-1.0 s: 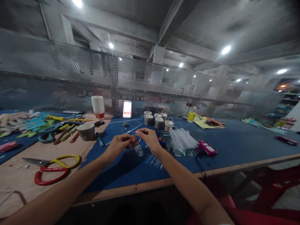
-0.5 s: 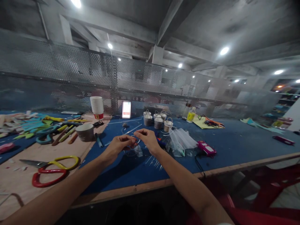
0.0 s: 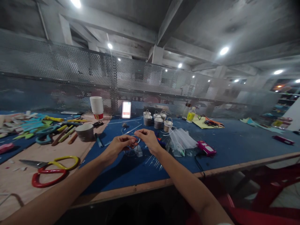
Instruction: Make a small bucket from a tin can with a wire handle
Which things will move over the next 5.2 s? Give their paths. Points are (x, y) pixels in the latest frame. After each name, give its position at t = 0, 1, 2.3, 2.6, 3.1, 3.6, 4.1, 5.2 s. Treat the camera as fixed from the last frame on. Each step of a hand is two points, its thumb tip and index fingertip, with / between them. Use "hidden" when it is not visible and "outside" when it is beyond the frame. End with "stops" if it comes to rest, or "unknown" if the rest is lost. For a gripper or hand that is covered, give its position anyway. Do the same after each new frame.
thin curved wire handle: (136, 140) (136, 140) (131, 143) stops
left hand: (136, 139)/(136, 141) (136, 138)/(135, 140) (132, 136)/(130, 137) (132, 135)/(129, 139) (132, 136)/(130, 138) (132, 136)/(129, 139) (132, 138)/(128, 141) (132, 136)/(130, 139)
right hand: (135, 133)/(135, 134) (135, 132)/(134, 134) (131, 138)/(130, 142) (131, 137)/(131, 141) (131, 137)/(131, 141) (130, 138)/(130, 143) stops

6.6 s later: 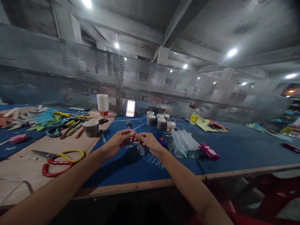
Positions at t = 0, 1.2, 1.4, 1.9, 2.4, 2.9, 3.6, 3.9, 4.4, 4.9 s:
left hand: (135, 134)/(135, 136) (136, 135)/(136, 137) (136, 135)/(134, 138) (136, 135)/(137, 135) (136, 134)/(136, 136) (137, 136)/(138, 130) (136, 135)/(135, 135) (135, 133)/(135, 134) (137, 134)/(136, 138) (139, 136)/(137, 139)
right hand: (134, 135)/(135, 141) (135, 134)/(137, 141) (135, 134)/(136, 141) (136, 133)/(137, 141) (136, 133)/(137, 140) (137, 133)/(138, 139) (137, 132)/(137, 136) stops

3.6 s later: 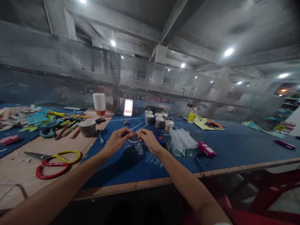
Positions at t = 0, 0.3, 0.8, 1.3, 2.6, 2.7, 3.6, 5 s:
left hand: (135, 134)/(134, 135) (134, 133)/(133, 133) (135, 134)/(134, 138) (137, 135)/(135, 138) (139, 139)/(136, 142) stops

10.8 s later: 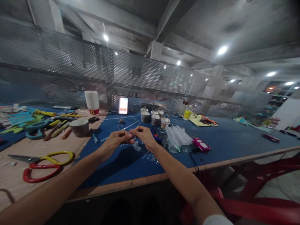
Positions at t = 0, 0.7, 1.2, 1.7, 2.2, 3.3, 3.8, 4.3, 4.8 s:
left hand: (134, 135)/(132, 139) (134, 135)/(133, 139) (130, 130)/(134, 136) (132, 134)/(132, 137) (134, 135)/(133, 138) (133, 135)/(132, 139) (134, 135)/(134, 139) (134, 135)/(132, 139) (133, 132)/(135, 137)

